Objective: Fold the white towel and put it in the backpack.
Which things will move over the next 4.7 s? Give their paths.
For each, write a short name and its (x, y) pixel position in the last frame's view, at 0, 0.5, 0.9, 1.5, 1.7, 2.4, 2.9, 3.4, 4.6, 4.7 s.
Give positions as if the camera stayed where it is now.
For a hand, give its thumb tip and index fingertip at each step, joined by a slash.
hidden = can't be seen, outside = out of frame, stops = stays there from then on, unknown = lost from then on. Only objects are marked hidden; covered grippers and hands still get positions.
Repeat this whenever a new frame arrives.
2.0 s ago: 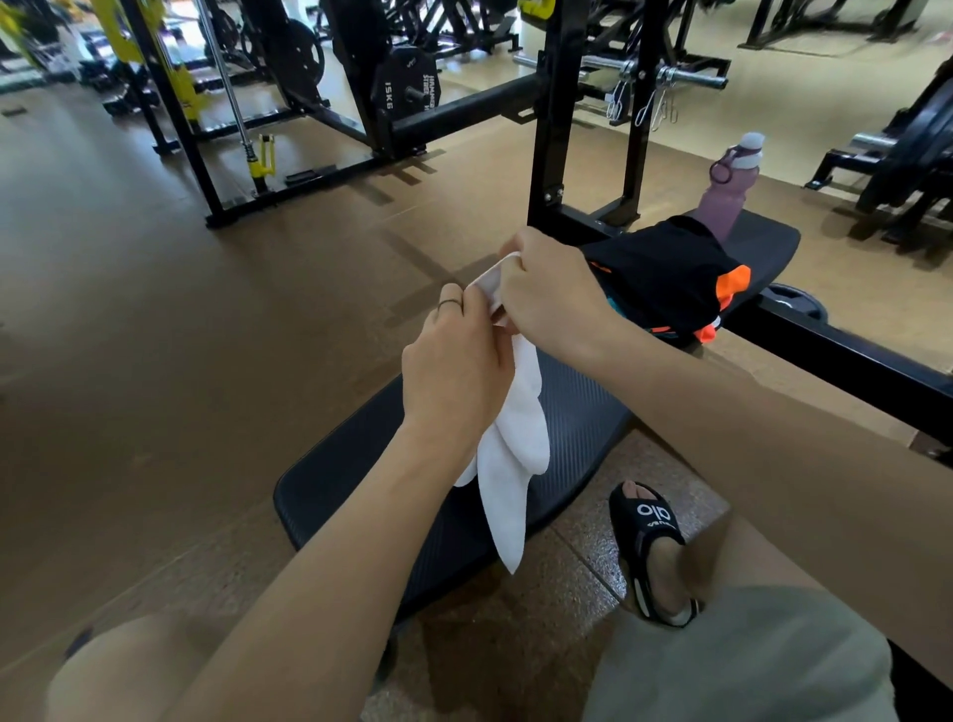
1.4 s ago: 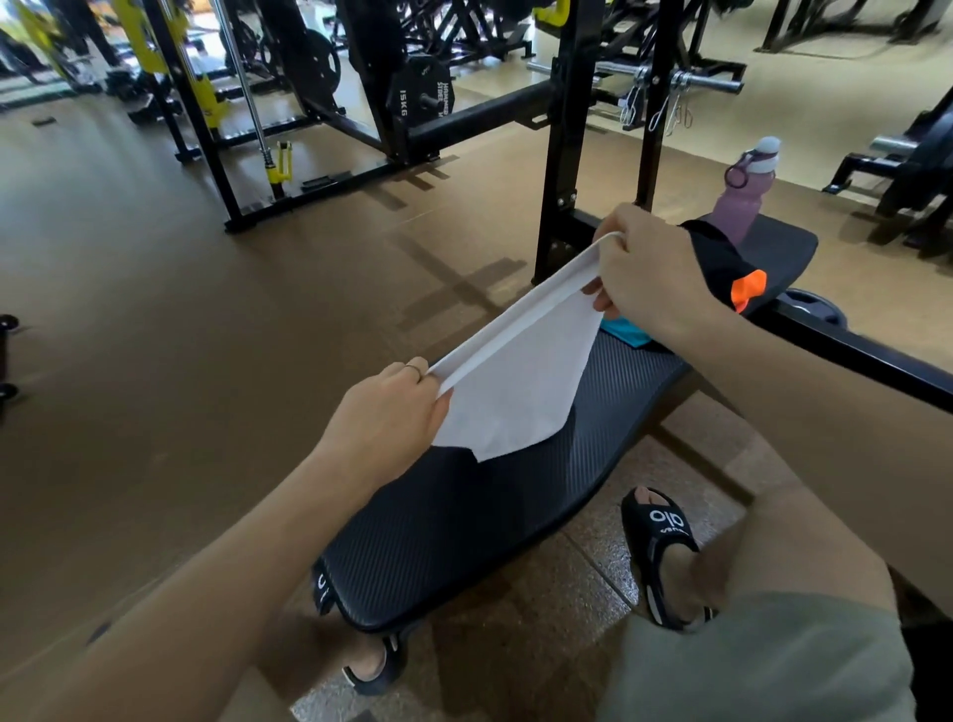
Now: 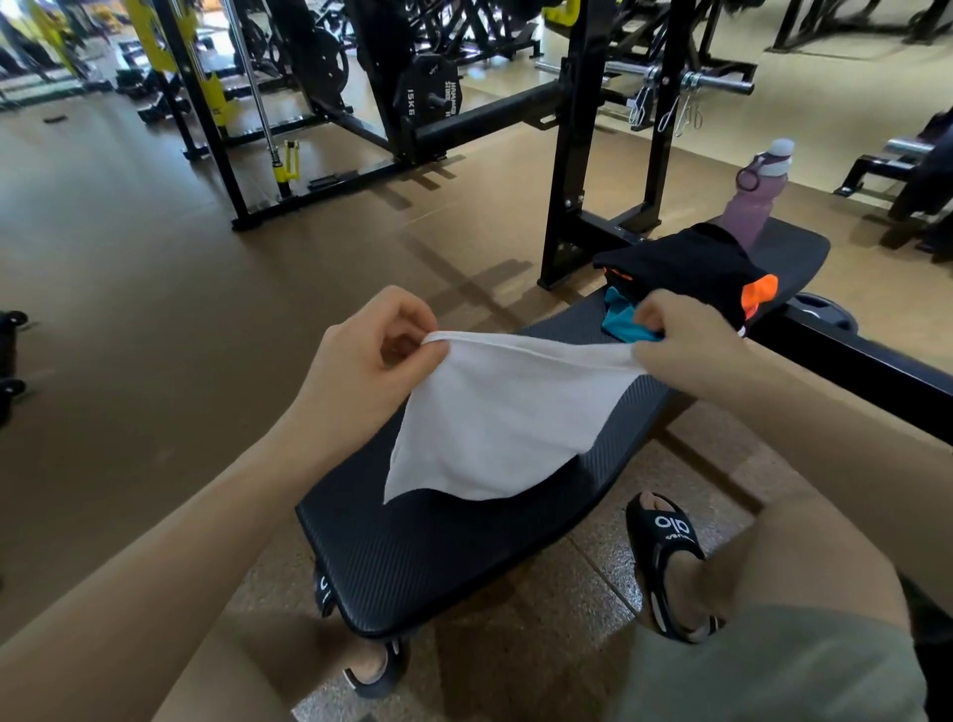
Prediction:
white towel: (503, 409) (481, 485) (509, 467) (500, 471) (505, 470) (511, 426) (485, 406) (497, 393) (460, 321) (457, 372)
left hand: (441, 343)/(434, 336) (481, 353)/(497, 349) (472, 367)/(471, 370) (488, 373)/(493, 372) (491, 366)/(494, 365) (438, 449)/(418, 476) (358, 398)/(343, 412) (343, 374)/(333, 381) (341, 369)/(344, 367) (387, 440)/(386, 442)
right hand: (635, 343)/(633, 319) (493, 360)/(487, 356) (505, 349)/(500, 348) (521, 360)/(505, 356) (507, 351)/(510, 354) (581, 274)/(583, 270) (620, 298)/(621, 291) (637, 299)/(638, 289) (585, 269)/(576, 273) (596, 339)/(588, 343)

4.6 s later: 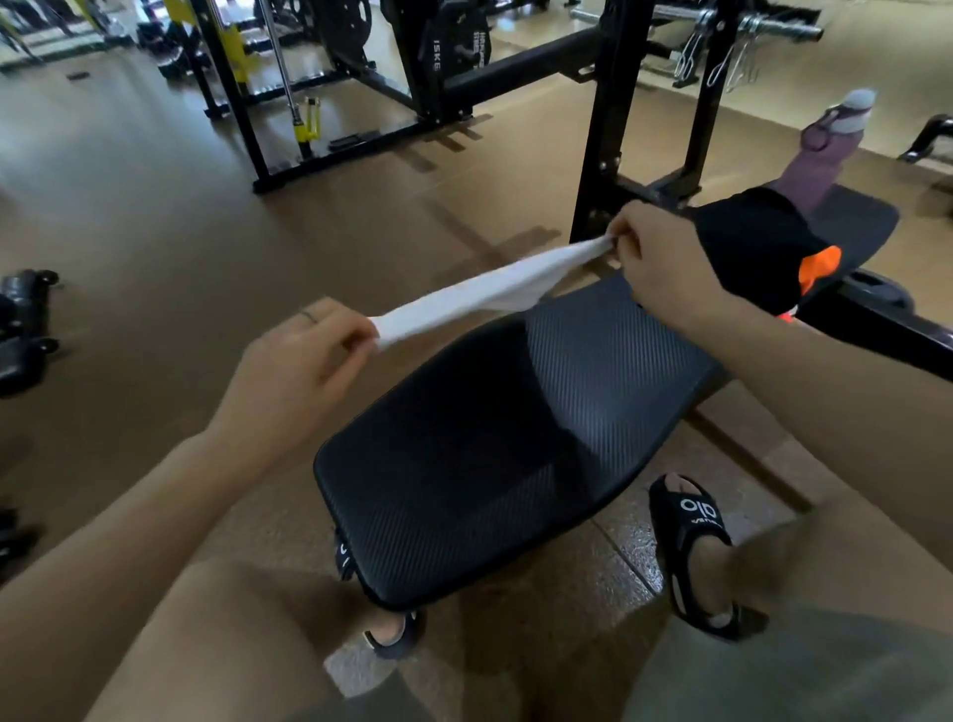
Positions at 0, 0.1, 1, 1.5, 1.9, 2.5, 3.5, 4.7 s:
white towel: (491, 290) (485, 345) (519, 412) (521, 411) (532, 390) (568, 397) (573, 391) (574, 377)
left hand: (363, 338)/(366, 337) (410, 416)/(409, 417) (410, 412)/(402, 386) (410, 405)/(399, 404) (410, 357)/(415, 350) (525, 313)/(523, 319) (530, 307)/(524, 316) (560, 394)/(554, 359)
right hand: (631, 235)/(620, 239) (636, 314)/(627, 318) (524, 528)/(510, 515) (517, 553)/(482, 531) (562, 471)/(562, 467) (657, 416)/(649, 420) (659, 396)/(668, 411) (582, 486)/(579, 433)

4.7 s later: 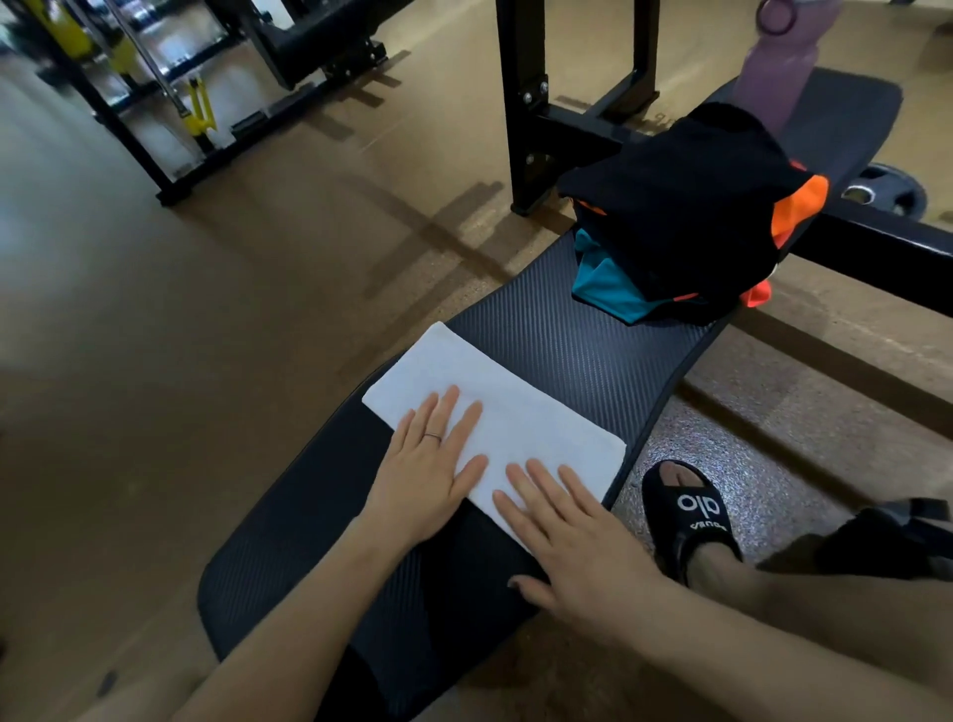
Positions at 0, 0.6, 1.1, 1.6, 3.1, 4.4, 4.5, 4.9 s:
white towel: (496, 424) (489, 436) (498, 453) (501, 457) (478, 436) (480, 426) (478, 426) (486, 422)
left hand: (478, 456)/(471, 401) (565, 602)/(538, 546) (538, 593)/(536, 585) (542, 569)/(534, 577) (464, 501)/(475, 494) (450, 471)/(445, 454) (455, 472)/(453, 459) (471, 472)/(453, 455)
right hand: (519, 580)/(514, 495) (608, 463)/(567, 427) (637, 517)/(598, 482) (611, 484)/(603, 483) (563, 449)/(553, 451) (543, 422)/(538, 396) (543, 436)/(524, 418) (533, 446)/(517, 415)

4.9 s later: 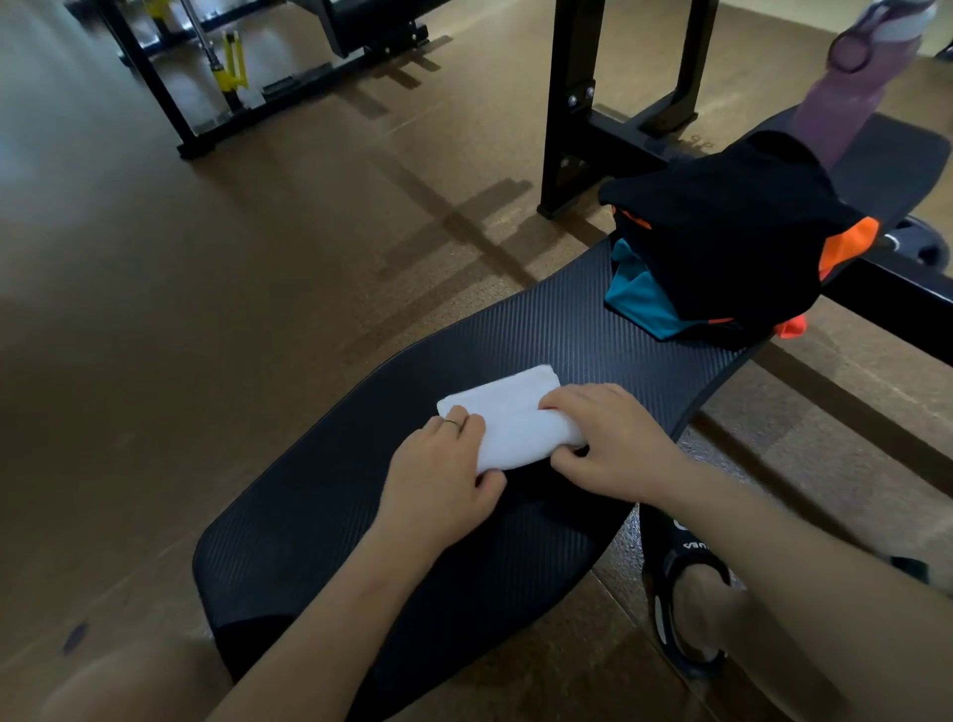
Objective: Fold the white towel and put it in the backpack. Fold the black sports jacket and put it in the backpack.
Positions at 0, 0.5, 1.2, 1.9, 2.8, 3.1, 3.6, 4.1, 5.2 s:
white towel: (511, 420) (510, 425) (765, 557) outside hidden hidden hidden hidden hidden
black and orange sports jacket: (734, 229) (734, 229) (734, 229) (734, 229) (734, 229) (734, 229) (734, 229) (716, 223) (401, 561)
left hand: (489, 468)/(472, 449) (488, 416)/(468, 407) (734, 571)/(738, 499) outside outside (945, 610)/outside (625, 454)/(625, 382) (628, 342)/(592, 341) (353, 656)/(355, 505)
right hand: (558, 450)/(542, 417) (549, 401)/(532, 372) (815, 631)/(758, 514) outside outside (895, 660)/(882, 658) (744, 320)/(812, 268) (751, 236)/(749, 228) (341, 682)/(322, 664)

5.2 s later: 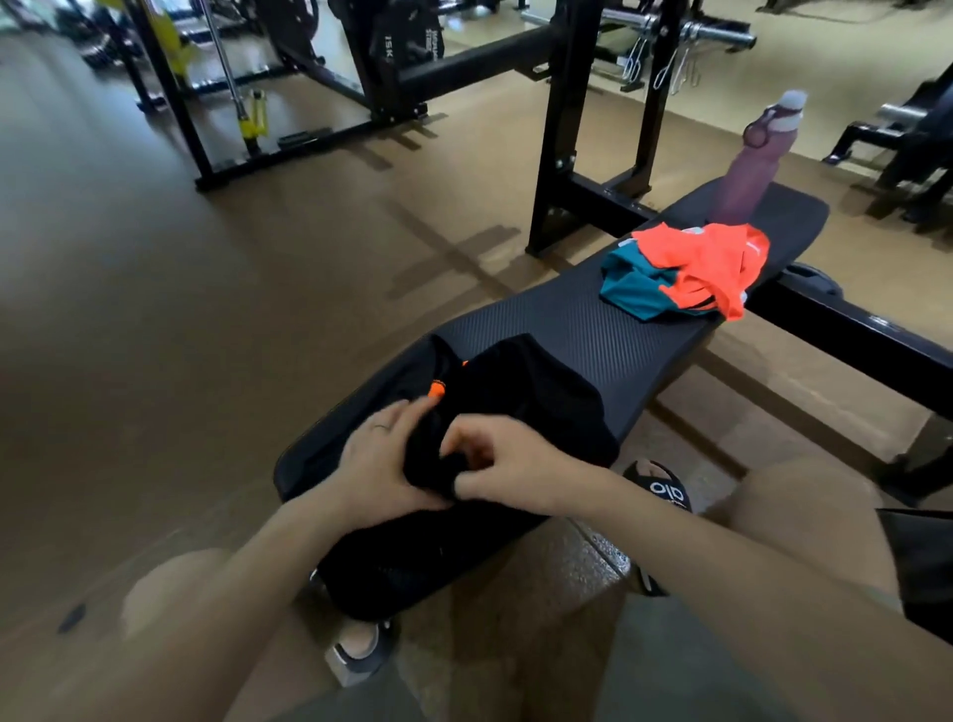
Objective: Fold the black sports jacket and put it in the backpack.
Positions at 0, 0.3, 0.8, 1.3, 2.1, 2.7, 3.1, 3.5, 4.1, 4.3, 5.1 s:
black and orange sports jacket: (474, 439) (471, 467) (453, 496) (457, 501) (470, 507) (456, 510) (443, 492) (457, 478) (454, 469) (455, 474) (442, 478)
left hand: (446, 495)/(436, 401) (378, 512)/(404, 480) (396, 593)/(374, 560) (361, 577)/(340, 566) (444, 493)/(445, 496) (406, 467)/(413, 451) (410, 380)/(402, 396) (481, 402)/(446, 337) (426, 342)/(427, 343) (440, 370)/(435, 367) (479, 404)/(483, 353)
right hand: (454, 487)/(445, 467) (576, 508)/(568, 496) (527, 512)/(507, 486) (580, 484)/(583, 486) (539, 484)/(560, 441) (571, 432)/(574, 411) (544, 308)/(534, 292) (508, 330)/(485, 299) (563, 399)/(556, 379) (570, 363)/(552, 309) (505, 319)/(474, 313)

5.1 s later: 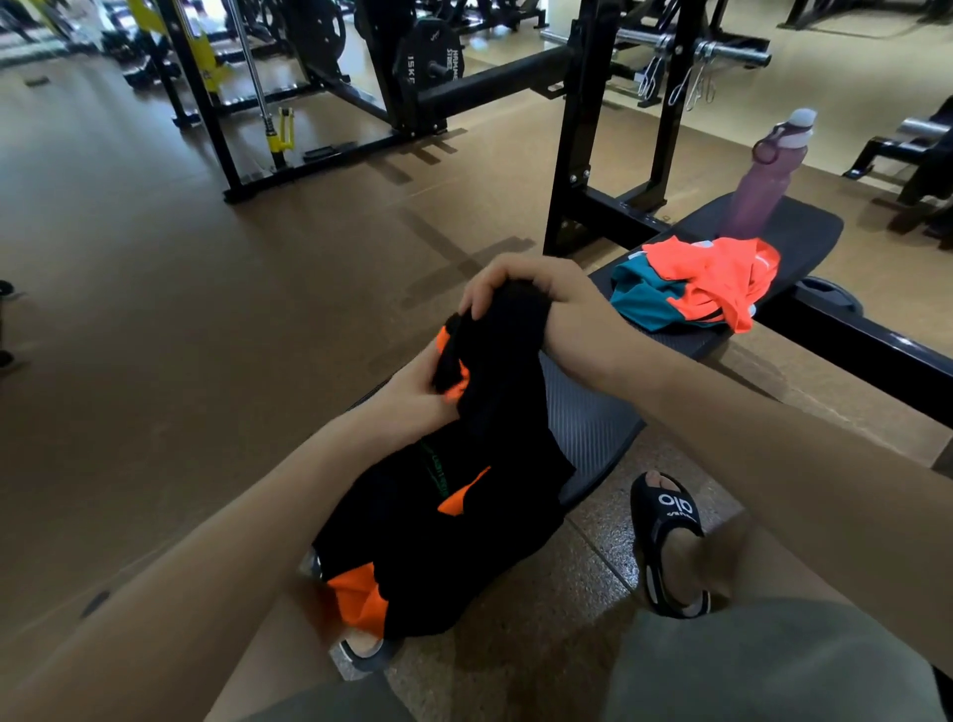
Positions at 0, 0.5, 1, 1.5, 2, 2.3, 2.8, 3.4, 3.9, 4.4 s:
black and orange sports jacket: (447, 476) (413, 451) (405, 450) (419, 449) (509, 441) (490, 440) (488, 432) (515, 424) (499, 418) (509, 426)
left hand: (481, 406)/(488, 358) (413, 291)/(402, 308) (382, 279)/(366, 298) (384, 310)/(341, 279) (536, 354)/(514, 309) (437, 361)/(414, 355) (403, 363)/(405, 356) (466, 406)/(437, 413) (403, 312)/(386, 319) (395, 446)/(375, 435)
right hand: (507, 325)/(477, 319) (485, 352)/(444, 371) (484, 387)/(476, 383) (506, 420)/(477, 361) (614, 388)/(622, 334) (548, 387)/(544, 354) (568, 379)/(561, 350) (559, 381)/(549, 355) (606, 404)/(567, 367) (586, 444)/(573, 452)

